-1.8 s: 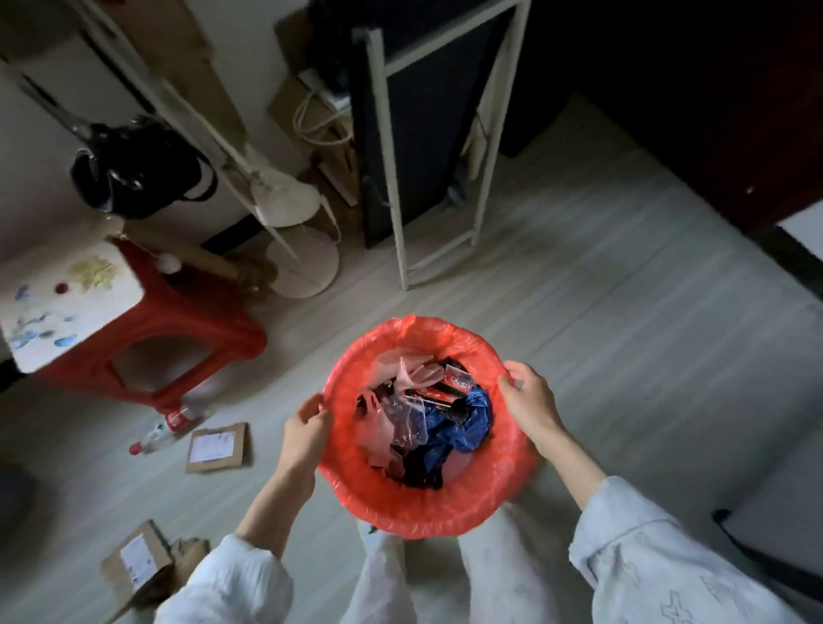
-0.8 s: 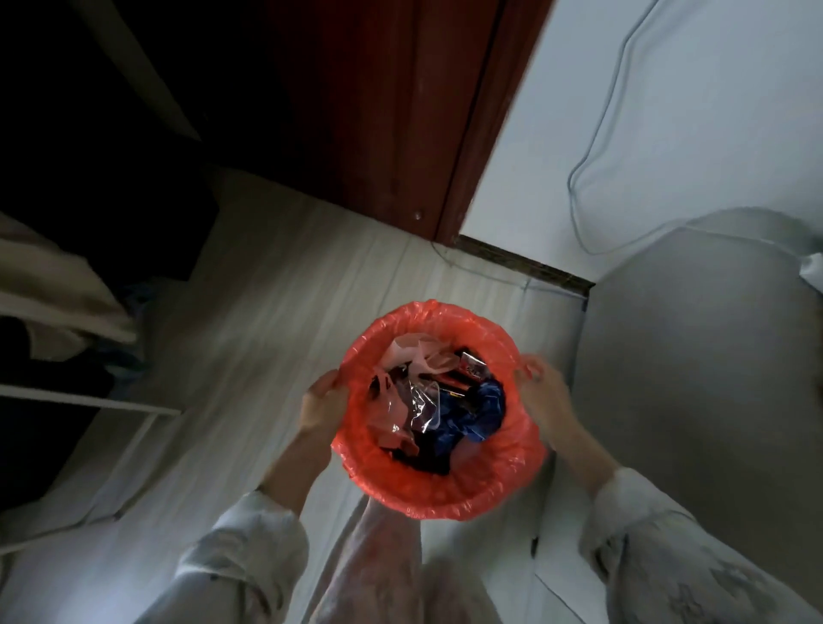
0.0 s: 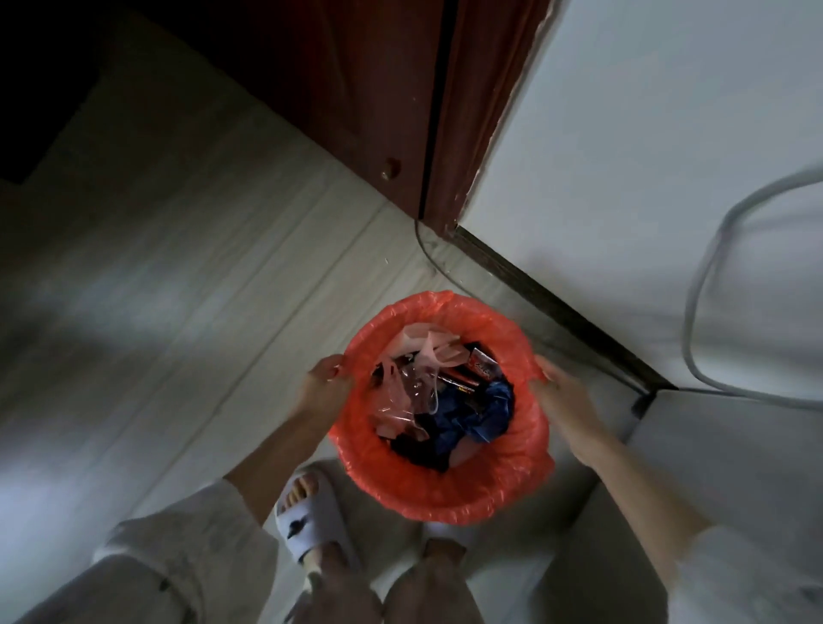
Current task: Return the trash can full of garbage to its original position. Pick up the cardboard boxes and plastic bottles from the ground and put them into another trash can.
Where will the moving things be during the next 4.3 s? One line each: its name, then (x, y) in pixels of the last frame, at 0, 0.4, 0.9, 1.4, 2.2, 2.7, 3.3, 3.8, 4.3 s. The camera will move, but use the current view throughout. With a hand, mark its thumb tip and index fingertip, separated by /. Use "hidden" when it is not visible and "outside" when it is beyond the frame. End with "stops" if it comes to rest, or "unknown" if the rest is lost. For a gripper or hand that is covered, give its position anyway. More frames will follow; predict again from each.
full trash basket with red liner: (441, 405) (486, 349) (491, 349) (491, 349) hidden hidden hidden hidden hidden
left hand: (351, 374)/(357, 361) (424, 316)/(419, 295) (393, 423)/(389, 399) unknown
right hand: (520, 370)/(506, 358) (556, 323)/(547, 321) (505, 426)/(498, 401) unknown

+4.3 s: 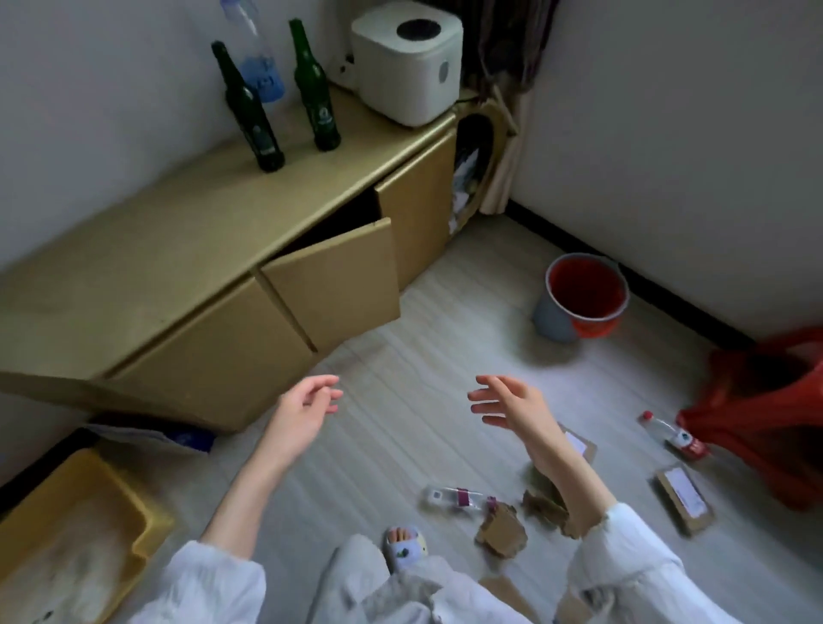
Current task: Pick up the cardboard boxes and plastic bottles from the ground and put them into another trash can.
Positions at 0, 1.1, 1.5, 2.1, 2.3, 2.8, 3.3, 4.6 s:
gray trash can with red liner: (581, 297) (581, 297) (581, 297) (593, 309) (614, 324) (611, 354) (618, 358) (622, 345)
large folded cardboard with white label: (575, 448) (575, 448) (575, 448) (575, 448) (575, 448) (575, 448) (562, 447) (613, 351)
left hand: (324, 392)/(337, 383) (552, 277)/(557, 283) (557, 290)/(563, 278) (562, 278)/(572, 274) (573, 301)/(581, 293) (577, 328)/(586, 325) (586, 336)/(593, 331) (590, 321)/(595, 315)
right hand: (488, 378)/(472, 380) (597, 309)/(592, 303) (586, 326)/(586, 328) (614, 332)/(614, 334) (630, 351)/(639, 353) (585, 411)/(597, 416) (563, 433)/(599, 454) (593, 358)/(610, 361)

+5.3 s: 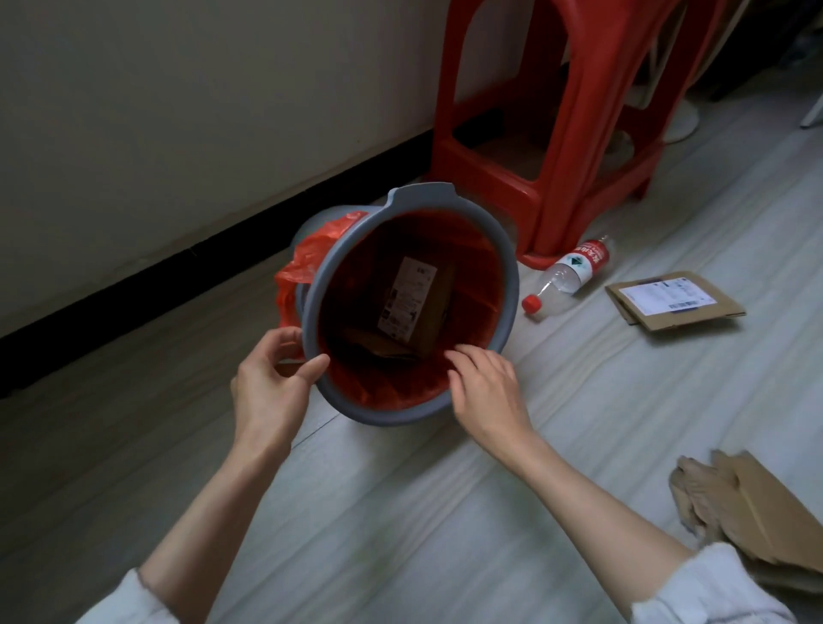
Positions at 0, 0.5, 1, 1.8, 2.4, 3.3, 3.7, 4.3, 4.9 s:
gray trash can with red liner: (405, 304) (511, 317) (521, 321) (504, 298) (508, 307) (520, 241) (536, 261) (506, 275) (515, 323)
folded plain brown cardboard: (765, 512) (807, 528) (781, 508) (550, 312) (462, 291) (462, 291) (462, 291) hidden hidden
crumpled torn cardboard scrap: (701, 495) (701, 495) (689, 475) (512, 532) stops
small flattened box with shipping label: (674, 300) (674, 300) (674, 300) (674, 300) (674, 300) (694, 296) (683, 294) (676, 299) (516, 301)
left hand: (328, 352)/(318, 334) (424, 356)/(419, 334) (436, 361)/(432, 339) (420, 337)/(417, 319) (404, 348)/(402, 332) (438, 287)/(422, 263) (443, 298)/(440, 274) (415, 316)/(407, 296) (418, 345)/(410, 323)
right hand: (453, 373)/(448, 361) (692, 548)/(726, 488) (721, 516)/(708, 486) (607, 327)/(609, 300) (519, 325)/(511, 315) (660, 319)/(650, 320) (673, 341)/(671, 331) (727, 381)/(716, 373) (593, 287)/(564, 285)

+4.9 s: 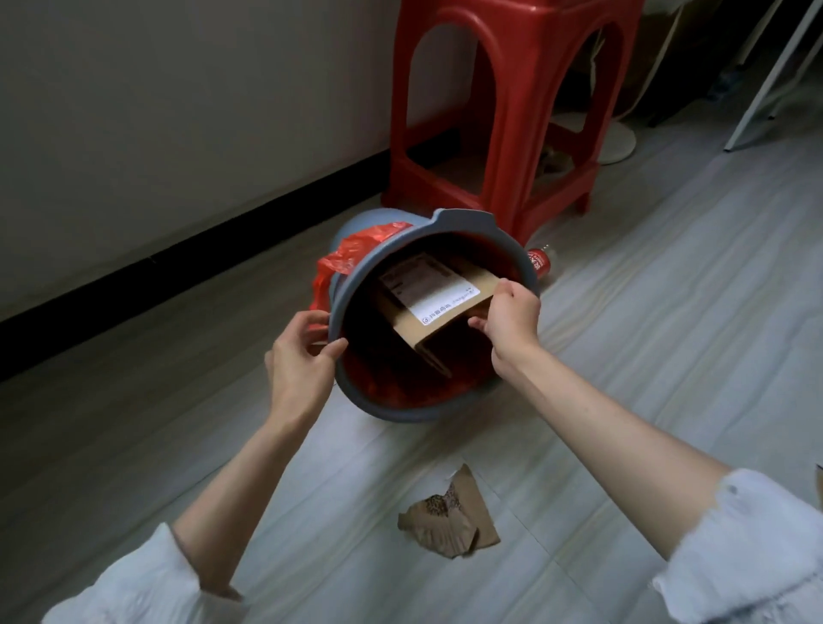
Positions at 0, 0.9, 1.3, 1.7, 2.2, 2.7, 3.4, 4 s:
gray trash can with red liner: (428, 313) (424, 309) (416, 290) (417, 290) (429, 306) (429, 303) (430, 315) (429, 315)
crumpled torn cardboard scrap: (450, 517) (450, 517) (450, 517) (450, 517) (450, 517) (450, 517) (432, 475) (406, 291)
small flattened box with shipping label: (435, 295) (429, 301) (411, 281) (398, 285) (412, 295) (416, 315) stops
left hand: (346, 336)/(338, 315) (338, 338)/(333, 319) (331, 335)/(324, 315) (331, 337)/(323, 318) (349, 356)/(342, 340) (344, 356)/(337, 340) stops
right hand: (506, 283)/(484, 282) (490, 265)/(467, 280) (464, 285)/(453, 275) (428, 292)/(429, 282) (451, 305)/(456, 305) (440, 423)/(447, 448) (465, 515)/(477, 503) (437, 339)/(431, 293)

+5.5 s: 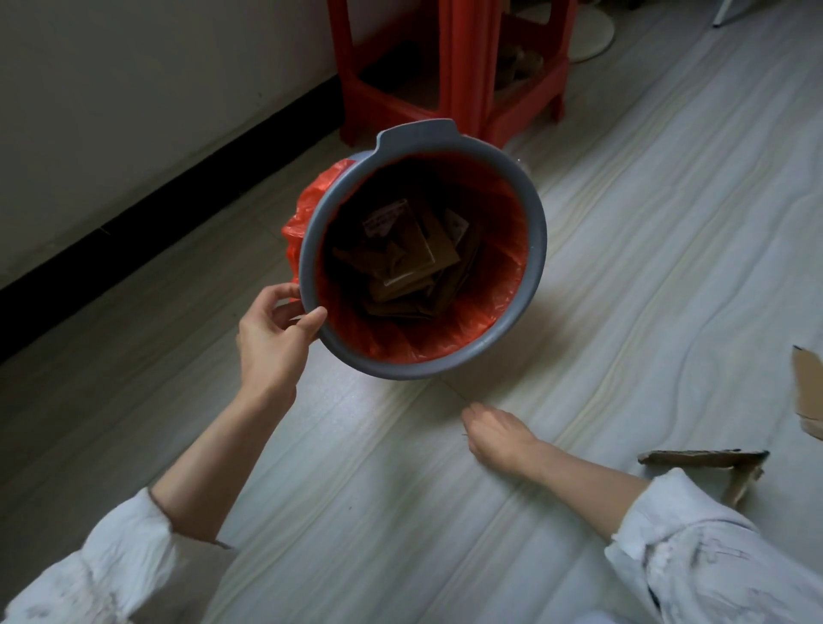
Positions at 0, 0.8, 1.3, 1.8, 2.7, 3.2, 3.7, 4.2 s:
gray trash can with red liner: (420, 251) (472, 263) (613, 262) (619, 255) (645, 242) (696, 246) (690, 255) (670, 238)
bent cardboard strip: (714, 466) (714, 466) (690, 438) (610, 226) (526, 215) (526, 215) (526, 215) hidden
triangular cardboard piece: (809, 390) (809, 390) (809, 390) (809, 390) (809, 390) outside (740, 447) (802, 340)
left hand: (322, 306)/(311, 288) (388, 317)/(379, 301) (493, 293)/(492, 277) (499, 297)/(501, 280) (532, 287)/(536, 269) (580, 279)/(595, 261) (577, 287)/(592, 269) (553, 277)/(558, 264)
right hand: (475, 425)/(471, 418) (592, 299)/(584, 329) (727, 420)/(706, 415) (664, 250)/(670, 223) (783, 345)/(763, 352) (766, 419)/(813, 419) (727, 442)/(771, 447) (777, 326)/(779, 326)

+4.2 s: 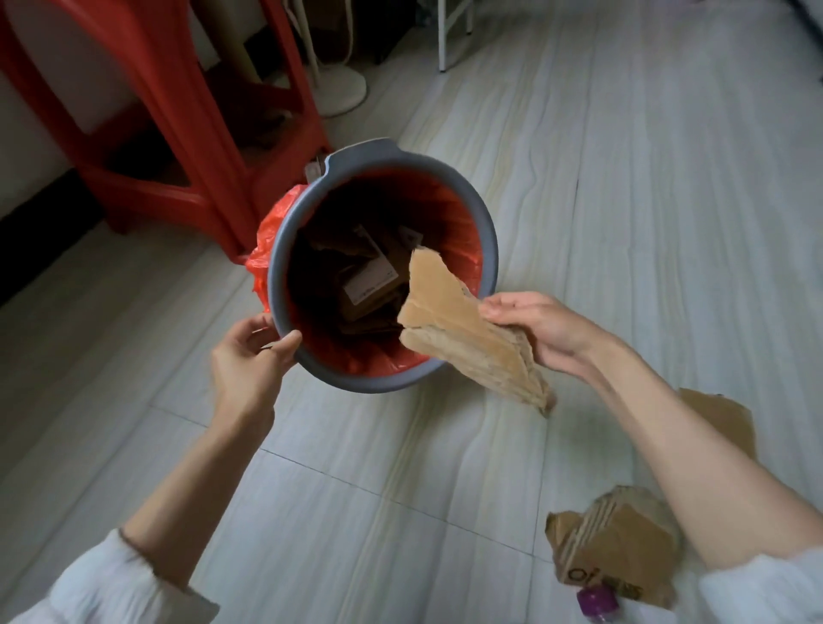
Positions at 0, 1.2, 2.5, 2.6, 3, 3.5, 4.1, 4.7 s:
gray trash can with red liner: (381, 268) (367, 284) (409, 278) (391, 273) (354, 253) (368, 268) (363, 281) (369, 279)
triangular cardboard piece: (469, 331) (356, 255) (421, 260) (421, 260) (421, 260) hidden hidden hidden
rectangular torn cardboard piece: (720, 419) (720, 419) (552, 404) (550, 408) (525, 381) (420, 309) (331, 231) (356, 268)
left hand: (298, 330)/(289, 320) (268, 352)/(260, 339) (319, 335)/(315, 324) (299, 335)/(296, 327) (270, 327)/(258, 325) (278, 336)/(265, 325) (266, 349)/(257, 340) (290, 363)/(277, 358)
right hand: (475, 317)/(471, 318) (380, 272)/(376, 258) (529, 415)/(564, 385) (534, 433)/(599, 401) (556, 396)/(552, 391) (461, 311)/(448, 307) (363, 238)/(371, 214) (508, 404)/(504, 423)

